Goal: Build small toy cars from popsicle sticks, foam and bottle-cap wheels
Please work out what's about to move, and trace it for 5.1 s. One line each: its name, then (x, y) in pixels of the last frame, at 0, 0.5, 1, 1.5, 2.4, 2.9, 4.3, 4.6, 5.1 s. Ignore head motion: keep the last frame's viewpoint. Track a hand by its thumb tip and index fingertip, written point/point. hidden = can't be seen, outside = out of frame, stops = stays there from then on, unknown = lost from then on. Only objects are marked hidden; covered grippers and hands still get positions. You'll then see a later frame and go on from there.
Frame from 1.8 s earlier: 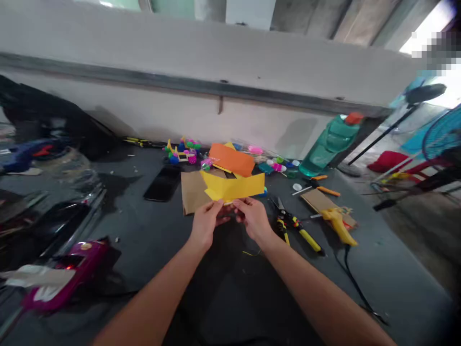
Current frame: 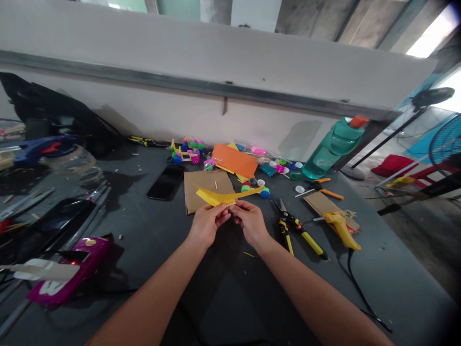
yellow paper sheet: (225, 198) (224, 198) (231, 192) (225, 198) (230, 193) (228, 190) (223, 187) (221, 188) (224, 192)
yellow and black snips: (292, 227) (292, 227) (292, 227) (292, 227) (292, 227) (292, 227) (288, 230) (296, 247) (247, 247)
left hand: (226, 205)/(225, 204) (226, 206)/(226, 204) (231, 205)/(232, 204) (232, 205)/(229, 204) (230, 201)/(228, 204) (231, 202)/(229, 201) (210, 192)/(207, 191) stops
right hand: (231, 207)/(231, 204) (231, 207)/(232, 204) (236, 204)/(239, 206) (234, 206)/(237, 205) (234, 205)/(238, 207) (235, 204)/(239, 207) (284, 241)/(297, 222) (299, 255)/(285, 246) (246, 257)/(239, 248)

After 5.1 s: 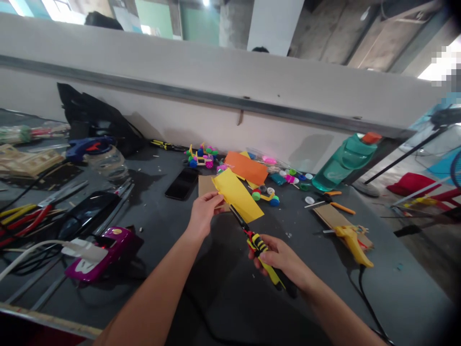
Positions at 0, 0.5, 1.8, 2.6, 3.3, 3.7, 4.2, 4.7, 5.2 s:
yellow paper sheet: (238, 195) (237, 198) (240, 201) (243, 202) (246, 206) (245, 204) (243, 201) (242, 201) (226, 191)
left hand: (226, 195)/(224, 195) (227, 197)/(225, 196) (230, 201)/(229, 201) (232, 204)/(231, 203) (235, 205)/(234, 204) (236, 206)/(236, 204) (238, 208)/(239, 205) (238, 209)/(240, 204) (226, 203)/(225, 201)
right hand: (258, 257)/(250, 248) (257, 257)/(249, 245) (254, 257)/(249, 245) (254, 257)/(249, 245) (254, 255)/(249, 244) (253, 255)/(249, 244) (255, 255)/(250, 244) (254, 255)/(251, 245) (264, 250)/(256, 242)

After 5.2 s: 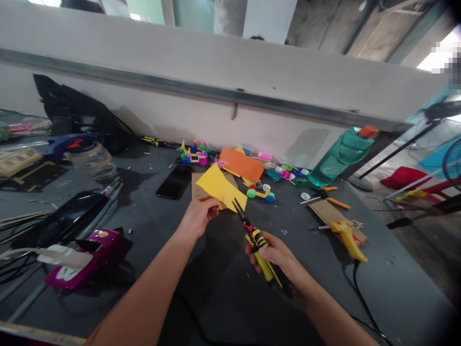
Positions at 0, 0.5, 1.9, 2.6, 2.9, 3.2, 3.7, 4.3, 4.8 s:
yellow paper sheet: (221, 188) (232, 200) (226, 181) stops
yellow and black snips: (258, 241) (280, 234) (301, 234) stops
small yellow paper-wrapped stick: (220, 206) (222, 208) (227, 203) (248, 215) stops
left hand: (219, 202)/(219, 200) (223, 205)/(221, 205) (228, 201)/(229, 196) (248, 214)/(246, 213) (248, 220)/(245, 221) (247, 221)/(245, 222) (249, 221)/(248, 222) (245, 219)/(244, 221) (248, 217)/(247, 222)
right hand: (258, 251)/(251, 242) (279, 243)/(281, 219) (245, 192)/(249, 185) (249, 216)/(251, 222) (249, 221)/(251, 223) (249, 222)/(250, 225) (250, 221)/(254, 223) (253, 223)/(249, 219) (254, 218)/(249, 220)

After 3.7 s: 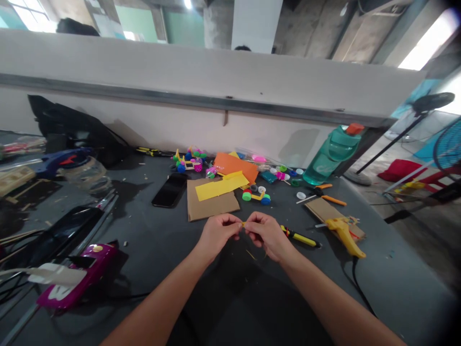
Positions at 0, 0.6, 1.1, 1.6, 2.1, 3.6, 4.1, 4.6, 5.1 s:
left hand: (243, 225)/(243, 226) (239, 223)/(238, 226) (242, 221)/(241, 226) (240, 223)/(243, 223) (242, 222)/(243, 222) (241, 219)/(241, 223) (237, 213)/(239, 216) (238, 216)/(238, 218) (239, 217)/(240, 219)
right hand: (244, 225)/(249, 227) (247, 227)/(243, 223) (248, 222)/(244, 224) (246, 222)/(246, 212) (246, 221)/(247, 222) (246, 220)/(246, 223) (249, 218)/(249, 221) (243, 226)/(241, 210) (247, 219)/(245, 220)

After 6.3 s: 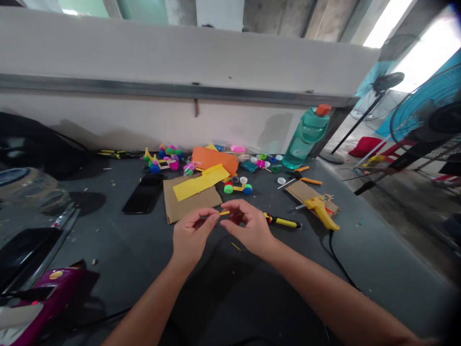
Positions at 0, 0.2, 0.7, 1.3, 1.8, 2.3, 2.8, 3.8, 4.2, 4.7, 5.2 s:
left hand: (217, 215)/(216, 214) (217, 215)/(217, 215) (218, 217)/(218, 216) (206, 208)/(213, 205) (220, 217)/(222, 217) (220, 217)/(220, 217) (219, 216)/(220, 220) (221, 218)/(221, 216) (220, 216)/(220, 221) (220, 216)/(219, 223) (215, 212)/(210, 221)
right hand: (222, 222)/(222, 209) (223, 219)/(223, 212) (227, 216)/(225, 217) (230, 213)/(228, 214) (228, 215)/(227, 216) (225, 216)/(226, 215) (225, 215)/(227, 218) (226, 214)/(229, 216) (225, 217)/(231, 218) (227, 217)/(232, 217) (230, 206)/(230, 206)

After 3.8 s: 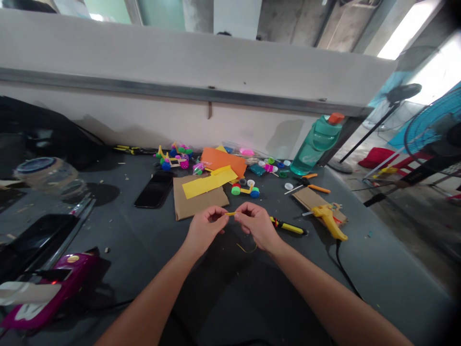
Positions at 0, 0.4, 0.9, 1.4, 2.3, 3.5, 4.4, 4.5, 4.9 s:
small yellow paper-wrapped stick: (231, 213) (231, 216) (231, 216) (227, 211) stops
yellow hot glue gun: (328, 218) (328, 218) (328, 218) (328, 218) (351, 201) (254, 228) (256, 228) stops
left hand: (230, 217)/(230, 216) (229, 215)/(228, 220) (229, 216)/(227, 222) (224, 211)/(219, 220) (218, 210)/(216, 217) (218, 214)/(220, 219) stops
right hand: (235, 214)/(237, 216) (234, 217)/(239, 219) (236, 217)/(241, 218) (240, 207)/(239, 207) (334, 213)/(324, 208) (246, 236)/(242, 242) (248, 237)/(245, 248) (247, 237)/(245, 249) (251, 235)/(249, 245)

